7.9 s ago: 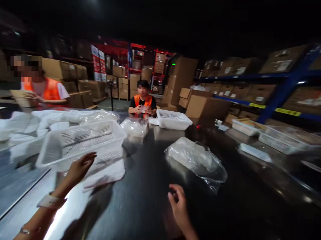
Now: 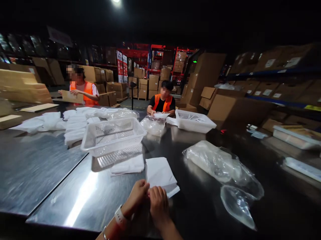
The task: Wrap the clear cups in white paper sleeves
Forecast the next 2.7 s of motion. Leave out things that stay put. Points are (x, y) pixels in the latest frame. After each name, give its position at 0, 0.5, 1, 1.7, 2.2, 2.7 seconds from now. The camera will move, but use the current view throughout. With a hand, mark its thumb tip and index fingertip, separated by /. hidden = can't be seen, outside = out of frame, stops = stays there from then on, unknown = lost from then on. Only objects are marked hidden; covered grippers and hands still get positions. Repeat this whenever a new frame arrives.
white paper sleeve: (160, 175) (160, 184) (159, 183) (159, 180) (157, 180) (159, 189)
left hand: (154, 181)/(147, 188) (145, 189)/(143, 189) unknown

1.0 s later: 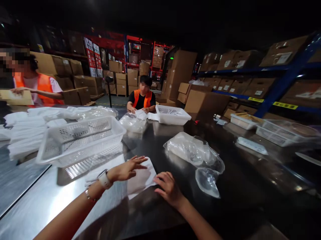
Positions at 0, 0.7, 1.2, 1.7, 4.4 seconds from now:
white paper sleeve: (104, 168) (104, 168) (104, 168) (104, 168) (112, 163)
clear plastic cup: (207, 181) (207, 181) (207, 181) (207, 181) (184, 181)
right hand: (156, 187)/(155, 181) (156, 183)/(148, 184) (152, 186)/(145, 185) (158, 178)/(157, 190) (191, 174)/(185, 170)

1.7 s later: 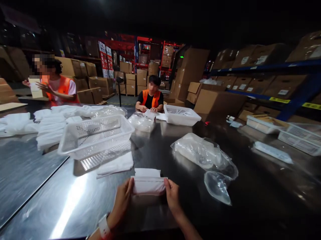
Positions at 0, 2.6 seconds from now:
white paper sleeve: (116, 165) (121, 160)
clear plastic cup: (217, 186) (192, 184)
left hand: (134, 177)/(136, 187) (114, 155)/(119, 155)
right hand: (165, 178)/(163, 190) (200, 177)/(192, 172)

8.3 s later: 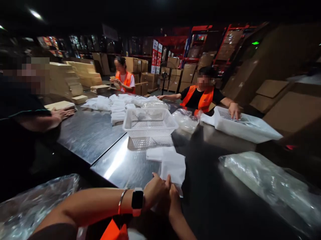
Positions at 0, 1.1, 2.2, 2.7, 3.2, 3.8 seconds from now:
white paper sleeve: (173, 170) (174, 174) (175, 184) (176, 191) (174, 188) (176, 203)
left hand: (165, 187)/(170, 177) (160, 185)/(157, 171) (172, 166)/(177, 161) (174, 176)/(184, 169) (160, 200)/(168, 197) (161, 189)/(156, 203)
right hand: (164, 186)/(161, 177) (164, 187)/(159, 191) (225, 212)/(225, 200) (208, 202)/(204, 191) (190, 209)/(181, 206) (198, 204)/(195, 222)

